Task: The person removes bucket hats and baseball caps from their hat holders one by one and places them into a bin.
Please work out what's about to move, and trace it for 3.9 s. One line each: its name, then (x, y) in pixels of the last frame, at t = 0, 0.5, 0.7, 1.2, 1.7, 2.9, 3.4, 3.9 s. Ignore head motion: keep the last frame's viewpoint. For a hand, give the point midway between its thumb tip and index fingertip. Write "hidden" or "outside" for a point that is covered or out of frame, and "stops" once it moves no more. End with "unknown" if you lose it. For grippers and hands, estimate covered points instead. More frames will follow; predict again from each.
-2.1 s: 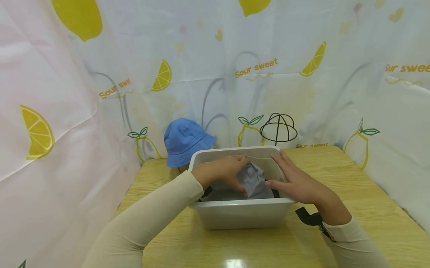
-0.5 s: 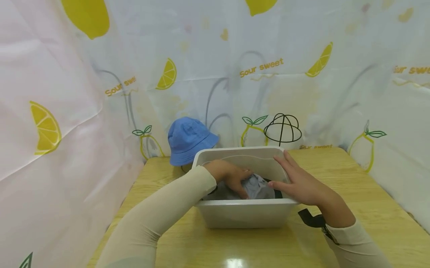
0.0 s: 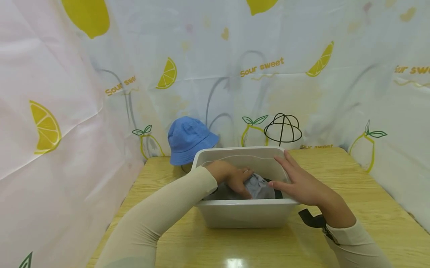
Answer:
gray fabric hat: (252, 188) (252, 188) (252, 189) (252, 189) (254, 188) (237, 183) stops
left hand: (251, 185) (251, 186) (251, 186) (251, 187) (252, 183) (246, 165) (236, 154) (229, 143)

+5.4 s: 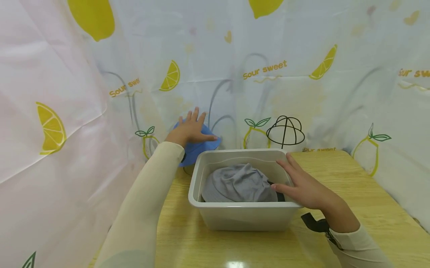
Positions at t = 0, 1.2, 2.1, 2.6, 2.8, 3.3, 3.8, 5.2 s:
blue bucket hat: (198, 146) (198, 146) (200, 141) (199, 141) (199, 141) (199, 141) (199, 141) (201, 138)
left hand: (207, 124) (195, 120) (192, 123) (190, 123) (189, 123) (195, 124) (190, 123) (190, 119)

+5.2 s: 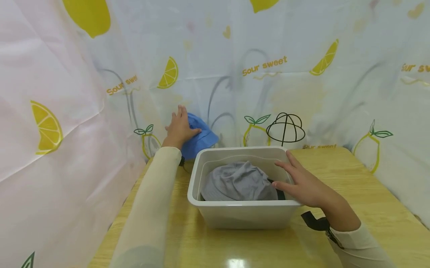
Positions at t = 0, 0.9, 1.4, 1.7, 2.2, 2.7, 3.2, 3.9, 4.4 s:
blue bucket hat: (198, 138) (196, 139) (194, 138) (194, 136) (191, 132) (185, 132) (182, 124) (186, 117) (188, 115)
left hand: (188, 117) (184, 119) (178, 115) (178, 113) (172, 112) (164, 117) (160, 107) (164, 100) (165, 91)

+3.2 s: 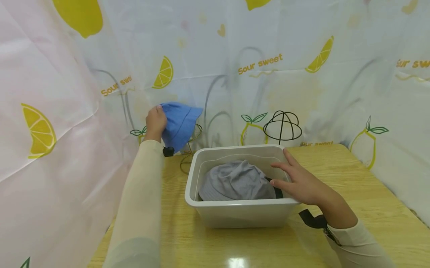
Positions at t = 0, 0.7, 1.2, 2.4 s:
blue bucket hat: (179, 124) (182, 117) (184, 115) (192, 105)
left hand: (156, 108) (159, 100) (160, 91) (172, 75)

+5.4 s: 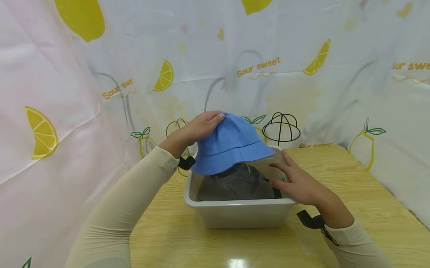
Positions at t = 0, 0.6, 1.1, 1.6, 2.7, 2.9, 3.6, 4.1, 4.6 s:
blue bucket hat: (230, 144) (236, 152) (239, 163) (238, 174) (244, 184) (245, 184) (248, 185) stops
left hand: (222, 114) (229, 122) (234, 131) (240, 146) (245, 178) (245, 179) (247, 185) (248, 188) (247, 191)

